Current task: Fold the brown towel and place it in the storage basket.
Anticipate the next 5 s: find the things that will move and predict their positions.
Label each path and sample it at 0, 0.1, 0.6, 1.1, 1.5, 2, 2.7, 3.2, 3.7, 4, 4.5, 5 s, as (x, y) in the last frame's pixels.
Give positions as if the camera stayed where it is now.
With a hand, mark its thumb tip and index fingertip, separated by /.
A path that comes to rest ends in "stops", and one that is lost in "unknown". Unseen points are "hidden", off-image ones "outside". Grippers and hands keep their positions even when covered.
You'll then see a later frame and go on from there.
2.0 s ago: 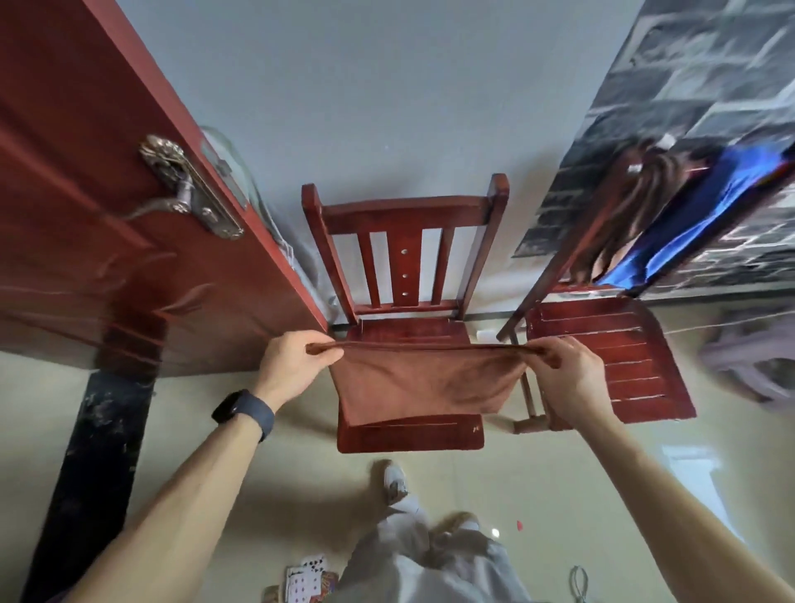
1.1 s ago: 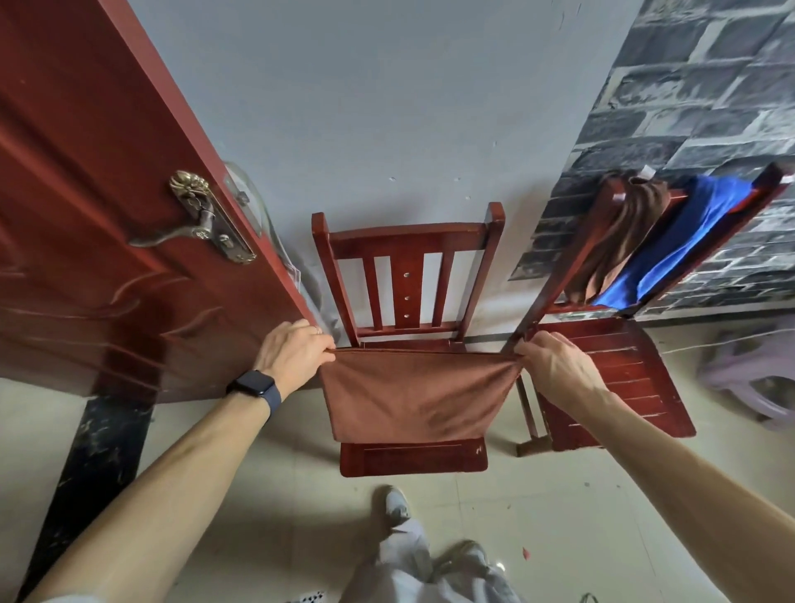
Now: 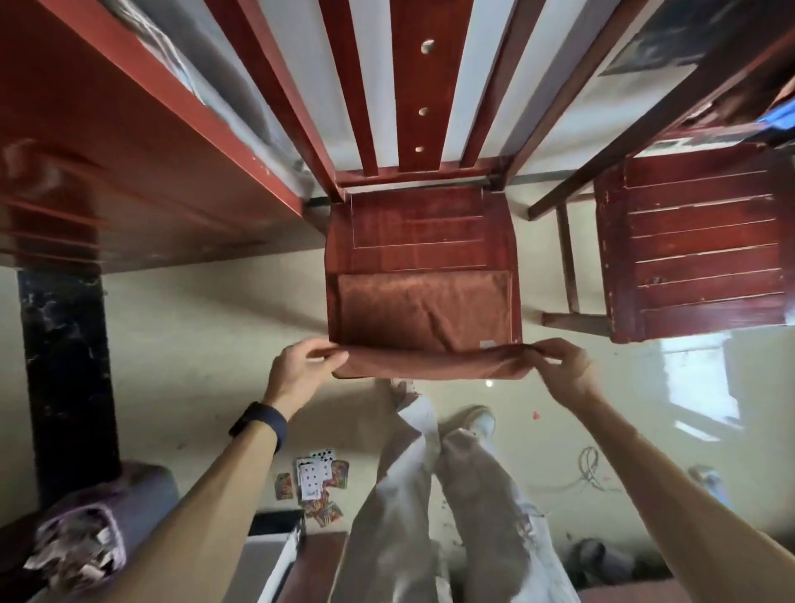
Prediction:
brown towel: (426, 333) (425, 330) (425, 317) (422, 313) (427, 309) (451, 281) (444, 274) (466, 359) (463, 322) (458, 320) stops
left hand: (345, 356)/(339, 353) (342, 323)/(338, 321) (347, 272)/(344, 278) (342, 279)/(326, 271) (384, 310)/(375, 280) (414, 256)/(424, 225) (460, 353)/(443, 358) (434, 427)/(418, 422) (428, 313)/(425, 316) (420, 286)/(412, 302) (423, 279)/(409, 284) (448, 321)/(449, 291)
right hand: (527, 355)/(528, 356) (524, 323)/(528, 327) (513, 273)/(514, 275) (508, 269)/(522, 270) (478, 292)/(494, 266) (509, 325)/(531, 329) (514, 327)/(521, 326) (519, 424)/(532, 419) (503, 304)/(507, 315) (504, 281)/(505, 287) (507, 276)/(509, 289) (466, 316)/(478, 287)

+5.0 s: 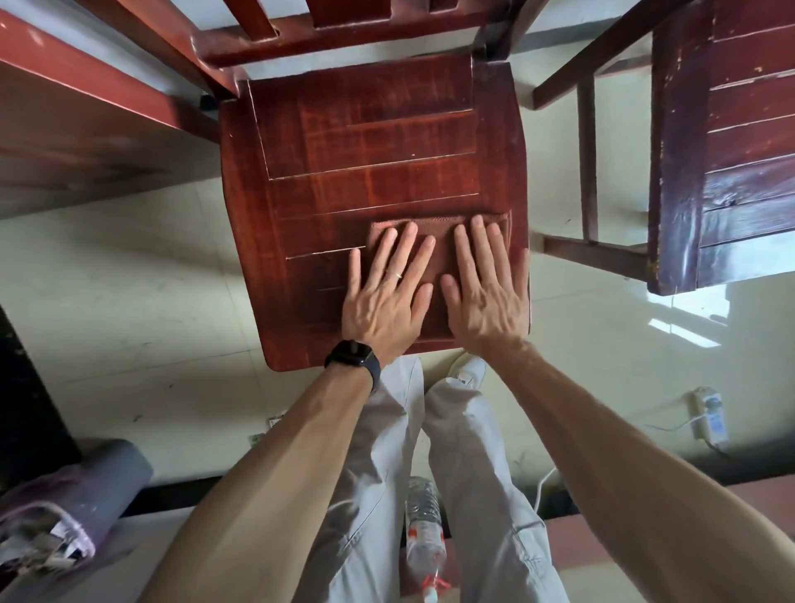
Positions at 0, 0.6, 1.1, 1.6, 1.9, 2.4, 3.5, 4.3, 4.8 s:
brown towel: (440, 274) (440, 276) (439, 284) (434, 320) outside hidden hidden hidden outside
left hand: (424, 285)/(424, 239) (397, 263)/(357, 243) (391, 278)/(383, 262) (361, 300)/(364, 267) (567, 516)/(559, 358) unknown
right hand: (450, 275)/(466, 230) (491, 274)/(516, 261) (484, 265)/(491, 261) (508, 293)/(506, 258) outside unknown

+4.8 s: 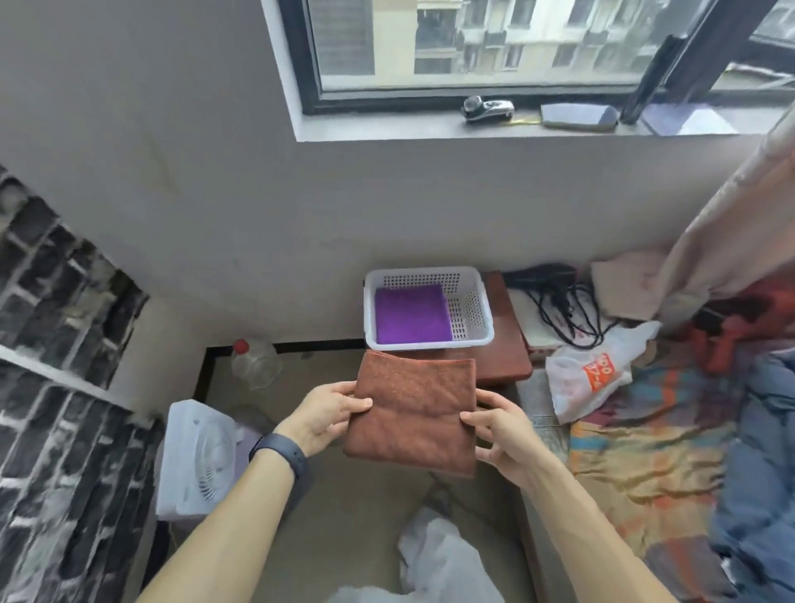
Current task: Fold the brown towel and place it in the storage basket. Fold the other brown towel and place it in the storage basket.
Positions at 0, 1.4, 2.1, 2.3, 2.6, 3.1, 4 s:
brown towel: (412, 412) (414, 296) (414, 311) (414, 311) (416, 307) (410, 283) hidden
left hand: (373, 409)/(377, 390) (401, 288)/(395, 278) (408, 313)/(402, 293) (408, 313)/(401, 294) (411, 305)/(405, 289) (356, 283)/(347, 265) outside
right hand: (464, 423)/(459, 394) (443, 289)/(452, 287) (423, 306)/(426, 293) (422, 306)/(425, 292) (422, 302)/(426, 287) (421, 262)/(413, 255) outside

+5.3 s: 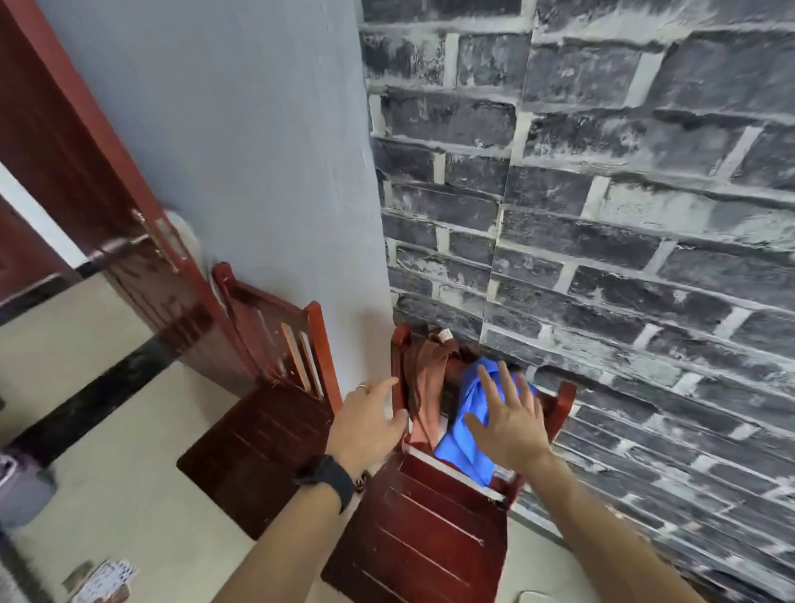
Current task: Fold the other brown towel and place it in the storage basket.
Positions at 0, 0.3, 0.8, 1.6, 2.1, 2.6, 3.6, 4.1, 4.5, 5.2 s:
brown towel: (427, 388) (435, 390) (437, 365) (339, 524) (361, 532) (348, 556) (353, 543) outside outside (412, 563)
left hand: (405, 409)/(395, 376) (435, 365)/(424, 331) (414, 321)/(412, 332) (311, 478)/(332, 464) (215, 453)/(237, 446) (232, 480)/(247, 445) (239, 496)/(261, 471) (245, 578)/(251, 568) (268, 583)/(278, 570) (377, 467)/(374, 467)
right hand: (464, 408)/(484, 366) (450, 404)/(480, 363) (457, 400)/(482, 362) (325, 509)/(353, 528) outside (492, 580)/(451, 566) outside/(472, 568) outside outside (500, 550)/(501, 544)

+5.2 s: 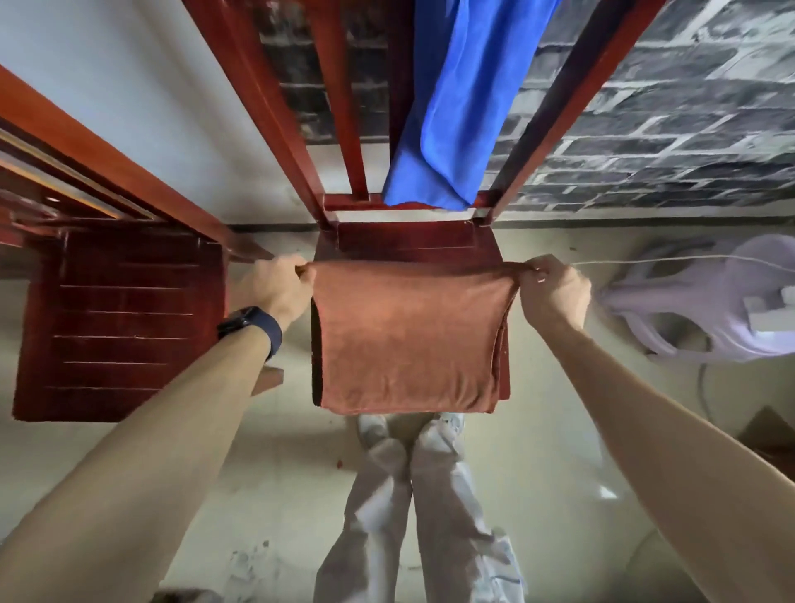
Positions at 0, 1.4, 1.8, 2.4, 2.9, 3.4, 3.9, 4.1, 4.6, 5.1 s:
brown towel: (410, 336) (409, 308) (414, 316) (414, 316) (414, 311) (414, 310) (415, 319) (420, 326) (428, 319) (429, 299)
left hand: (310, 268)/(306, 270) (318, 368)/(319, 368) (332, 395)/(334, 400) (309, 347)/(307, 350) (342, 388)/(331, 392) (343, 384)/(338, 390) (322, 390)/(315, 396) (306, 377)/(294, 380) (384, 331)/(394, 335) (404, 345)/(397, 340)
right hand: (527, 275)/(521, 266) (492, 364)/(495, 367) (497, 397)/(498, 401) (511, 339)/(511, 346) (490, 386)/(496, 385) (490, 386)/(500, 396) (518, 381)/(530, 388) (534, 363)/(546, 373) (530, 356)/(535, 361) (511, 335)/(515, 344)

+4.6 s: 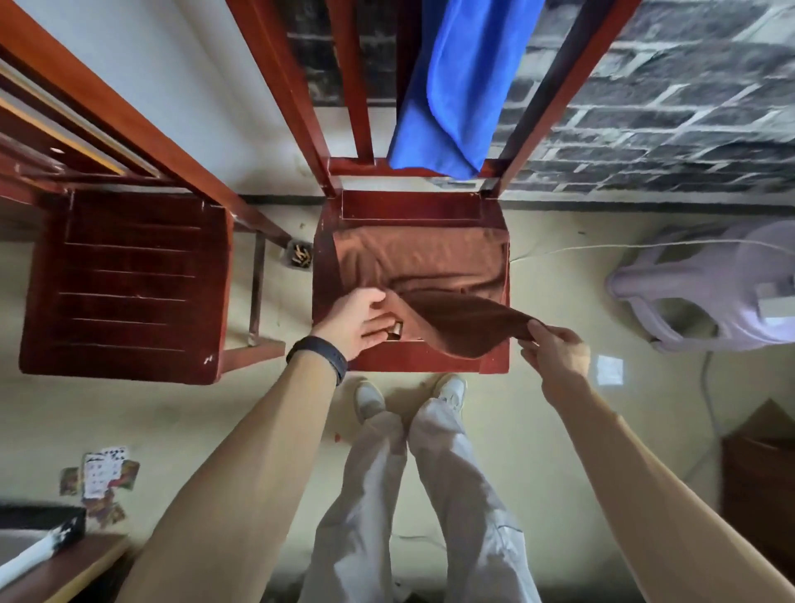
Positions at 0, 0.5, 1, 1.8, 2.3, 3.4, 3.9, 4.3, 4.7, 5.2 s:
brown towel: (429, 283) (431, 268) (426, 272) (428, 277) (430, 277) (413, 352) (411, 309) (410, 163) (382, 253) (451, 166)
left hand: (384, 293)/(394, 297) (404, 313)/(398, 309) (384, 342)/(391, 340) (382, 329)/(391, 337) (397, 307)/(398, 311) (236, 329)/(231, 312) (147, 264)/(175, 213) outside outside (149, 129)/(109, 109)
right hand: (530, 326)/(535, 331) (513, 306)/(516, 316) (520, 330)/(521, 336) (505, 335)/(507, 343) (506, 335)/(507, 344) (606, 350)/(607, 348) (675, 268)/(656, 235) outside outside (759, 86)/(756, 50)

